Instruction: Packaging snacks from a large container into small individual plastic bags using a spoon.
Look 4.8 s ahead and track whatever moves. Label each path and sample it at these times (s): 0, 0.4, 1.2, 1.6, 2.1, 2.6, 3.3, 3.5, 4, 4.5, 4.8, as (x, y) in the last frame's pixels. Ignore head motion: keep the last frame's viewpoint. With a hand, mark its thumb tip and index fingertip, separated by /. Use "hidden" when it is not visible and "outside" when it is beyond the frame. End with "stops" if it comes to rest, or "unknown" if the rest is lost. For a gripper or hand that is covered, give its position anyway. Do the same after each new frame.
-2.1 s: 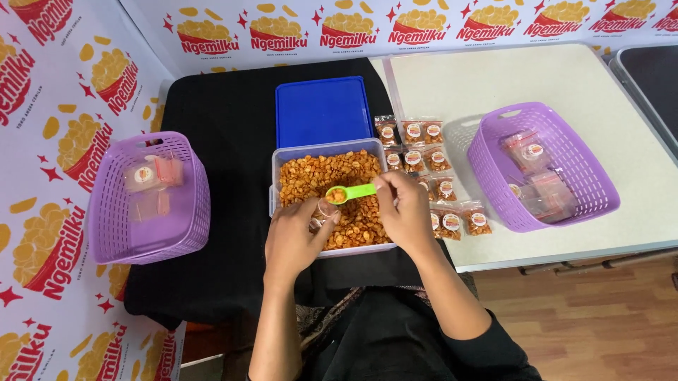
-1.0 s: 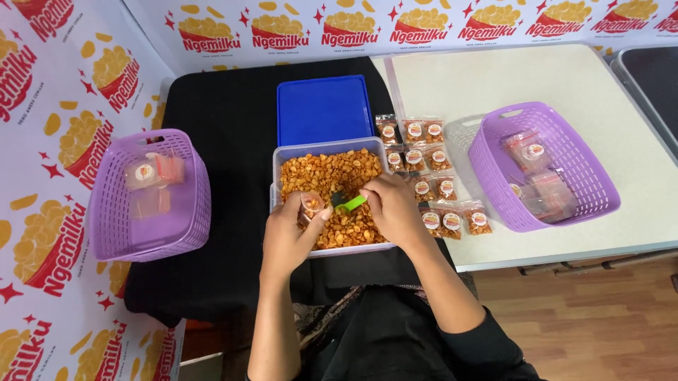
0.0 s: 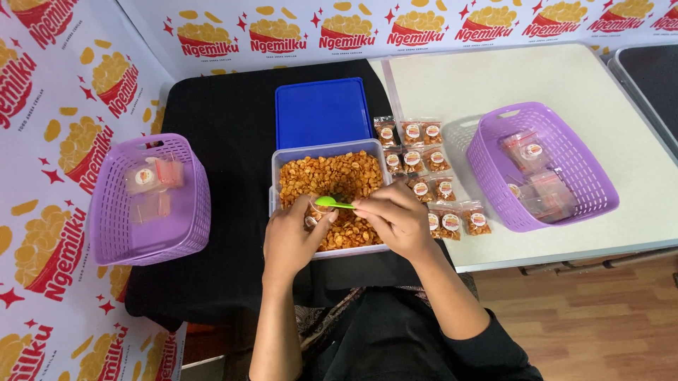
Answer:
green plastic measuring spoon: (335, 203) (367, 198) (341, 202) stops
small clear zip bag with round label: (316, 214) (309, 214) (324, 221) (321, 224) (324, 229) (327, 232) (317, 227) (319, 227) (321, 225) (414, 186) (471, 183)
left hand: (337, 215)/(318, 206) (338, 217)/(310, 205) (345, 234)/(329, 209) (318, 210)/(323, 221) (325, 214)/(327, 220) (324, 214)/(323, 227) (313, 210)/(313, 225) (314, 210)/(313, 225) (313, 208)/(315, 223) (305, 218)/(316, 211) (307, 217)/(318, 210)
right hand: (361, 201)/(355, 202) (379, 184)/(378, 187) (333, 207)/(330, 209) (330, 216)/(330, 216) (334, 212)/(332, 216) (328, 219)/(329, 224) (452, 175)/(467, 160) (457, 174)/(471, 159) (306, 250)/(318, 202) (405, 190)/(412, 167) (458, 190)/(474, 166)

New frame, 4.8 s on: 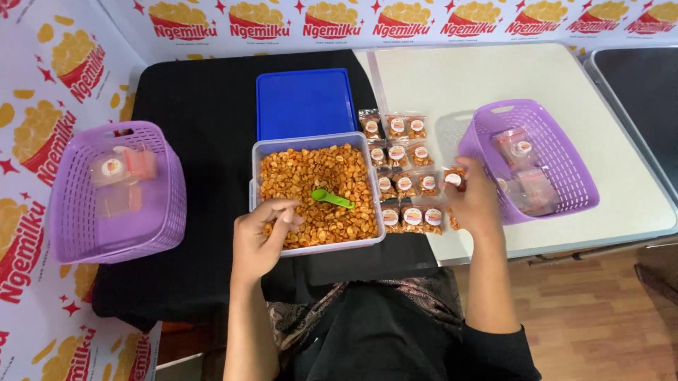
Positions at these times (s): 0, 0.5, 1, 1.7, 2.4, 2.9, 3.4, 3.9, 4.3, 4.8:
small clear zip bag with round label: (518, 148) (518, 148) (518, 148) (518, 148) (513, 149) (441, 134) (308, 193) (316, 207) (324, 210) (318, 200)
left hand: (288, 212)/(300, 205) (288, 212)/(300, 205) (286, 212)/(298, 209) (288, 212)/(298, 212) (288, 211)/(299, 211) (306, 210)/(313, 208) (298, 184)/(319, 176) (342, 210)/(337, 201) (337, 208)/(335, 200) (318, 208)/(314, 195)
right hand: (441, 185)/(457, 162) (444, 187)/(454, 167) (457, 214)/(459, 200) (520, 161)/(517, 165) (531, 148)/(544, 138) (455, 138)/(452, 132) (318, 215)/(313, 194) (330, 205)/(327, 202) (340, 204)/(326, 211) (335, 200)/(328, 187)

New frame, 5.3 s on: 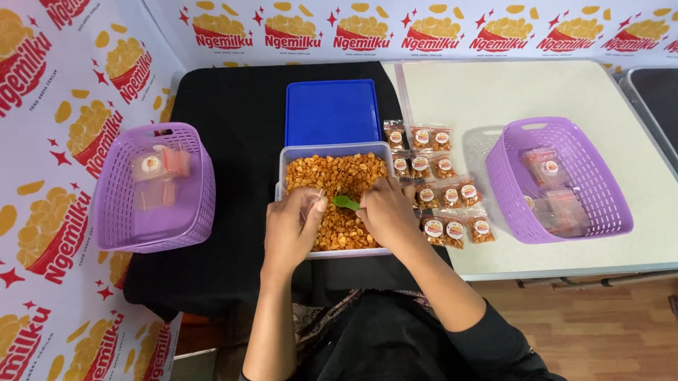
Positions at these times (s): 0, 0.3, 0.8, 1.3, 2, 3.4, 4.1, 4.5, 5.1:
small clear zip bag with round label: (312, 205) (312, 207) (310, 207) (318, 213) (324, 218) (319, 212) (326, 217) (324, 214) (320, 210)
left hand: (326, 202)/(320, 196) (325, 204)/(319, 199) (323, 205)/(317, 201) (331, 218)/(323, 207) (336, 222)/(327, 210) (336, 213)/(325, 209) (339, 224)/(329, 214) (335, 219)/(326, 210) (333, 213)/(327, 207)
right hand: (360, 211)/(369, 210) (356, 205)/(364, 206) (351, 192)/(347, 197) (369, 190)/(365, 200) (345, 203)/(344, 199) (367, 194)/(366, 206) (378, 178)/(372, 188) (358, 204)/(356, 197) (359, 199)/(360, 205)

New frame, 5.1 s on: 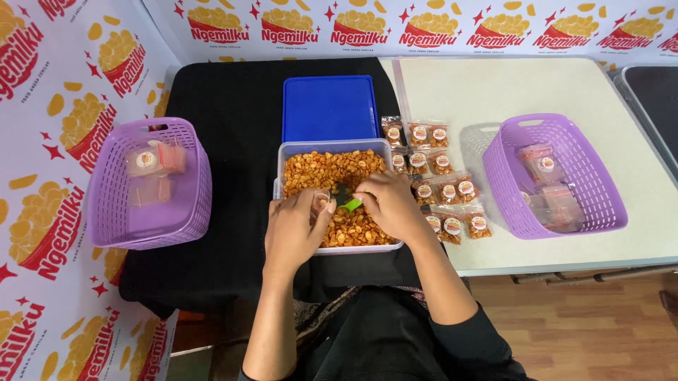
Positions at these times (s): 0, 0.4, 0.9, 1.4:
green plastic measuring spoon: (352, 204) (353, 201) (355, 189) (349, 179)
right hand: (358, 194)/(358, 201) (363, 180)/(363, 193) (378, 172)/(370, 182) (365, 183)/(361, 175)

